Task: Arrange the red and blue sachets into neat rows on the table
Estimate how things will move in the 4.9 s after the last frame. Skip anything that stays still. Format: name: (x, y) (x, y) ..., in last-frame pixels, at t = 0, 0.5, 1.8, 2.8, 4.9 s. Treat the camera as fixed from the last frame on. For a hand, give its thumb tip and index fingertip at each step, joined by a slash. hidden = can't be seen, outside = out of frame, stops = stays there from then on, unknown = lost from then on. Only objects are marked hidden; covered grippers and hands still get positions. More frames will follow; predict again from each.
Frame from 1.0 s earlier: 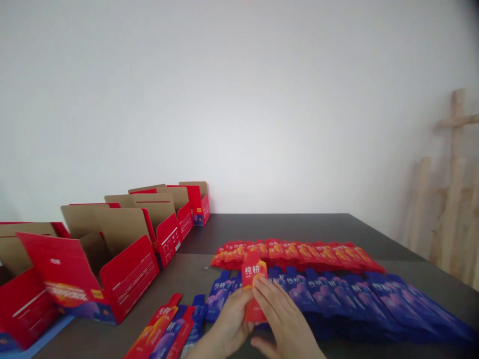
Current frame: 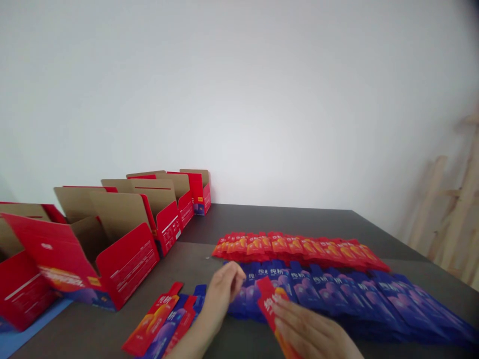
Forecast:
red sachet: (278, 319) (268, 242) (261, 241) hidden hidden
red sachet: (153, 321) (153, 321) hidden hidden (282, 273)
left hand: (240, 265)/(245, 284) (234, 261)/(240, 278) (260, 259)/(262, 240) (223, 264)/(229, 253) (278, 249)/(275, 248)
right hand: (290, 336)/(274, 322) (268, 239)/(259, 236) (253, 232)/(256, 231) (253, 233)/(255, 229) (276, 309)/(272, 273)

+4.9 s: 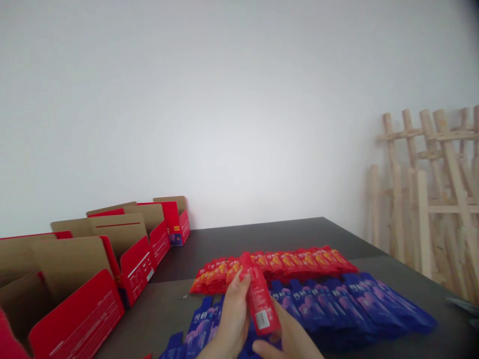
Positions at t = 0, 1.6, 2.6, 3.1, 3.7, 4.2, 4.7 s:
blue sachet: hidden hidden hidden (278, 331) (202, 334) (201, 336) (199, 339)
blue sachet: (174, 349) (174, 349) (174, 349) (174, 349) (174, 349) outside outside
left hand: (253, 273)/(252, 272) (208, 246)/(214, 261) (242, 267)/(245, 283) (262, 310)/(252, 311) (169, 347)/(174, 341) outside/(174, 358) outside

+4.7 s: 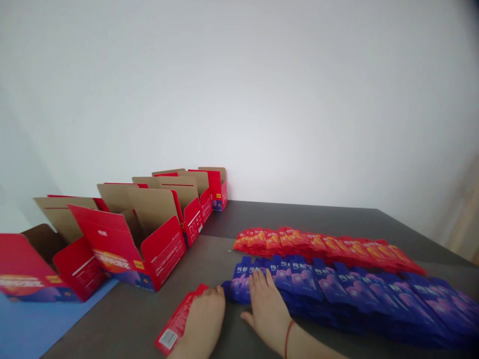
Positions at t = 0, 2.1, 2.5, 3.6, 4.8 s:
red sachet: (179, 321) (179, 321) (179, 321) (179, 321) (257, 258)
blue sachet: (224, 292) (320, 338) (269, 291) (252, 280) hidden
left hand: (209, 303)/(219, 294) (239, 254)/(238, 256) (264, 300)/(265, 282) (248, 258)/(252, 261) (239, 269)/(244, 248)
right hand: (241, 314)/(250, 277) (326, 344)/(302, 323) (272, 278)/(266, 282) (254, 288)/(247, 276) (259, 293)/(254, 262)

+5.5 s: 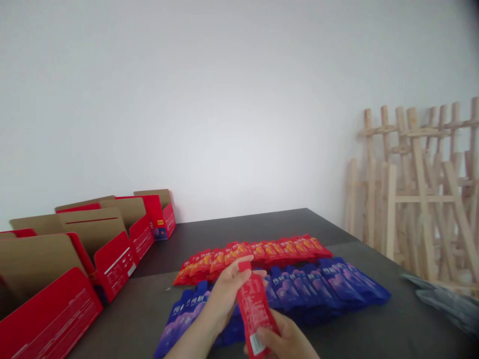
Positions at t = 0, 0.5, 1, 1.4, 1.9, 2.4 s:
red sachet: (255, 311) (270, 298) (269, 302) (292, 244) (289, 245) hidden
left hand: (254, 269)/(255, 259) (266, 290)/(264, 290) (258, 280)/(258, 291) (224, 247)/(225, 243) (214, 244)/(220, 243) (236, 258)/(241, 260)
right hand: (255, 329)/(248, 328) (277, 313)/(265, 315) (271, 318)/(259, 320) (299, 253)/(289, 248) (278, 250)/(280, 247) (334, 280)/(325, 261)

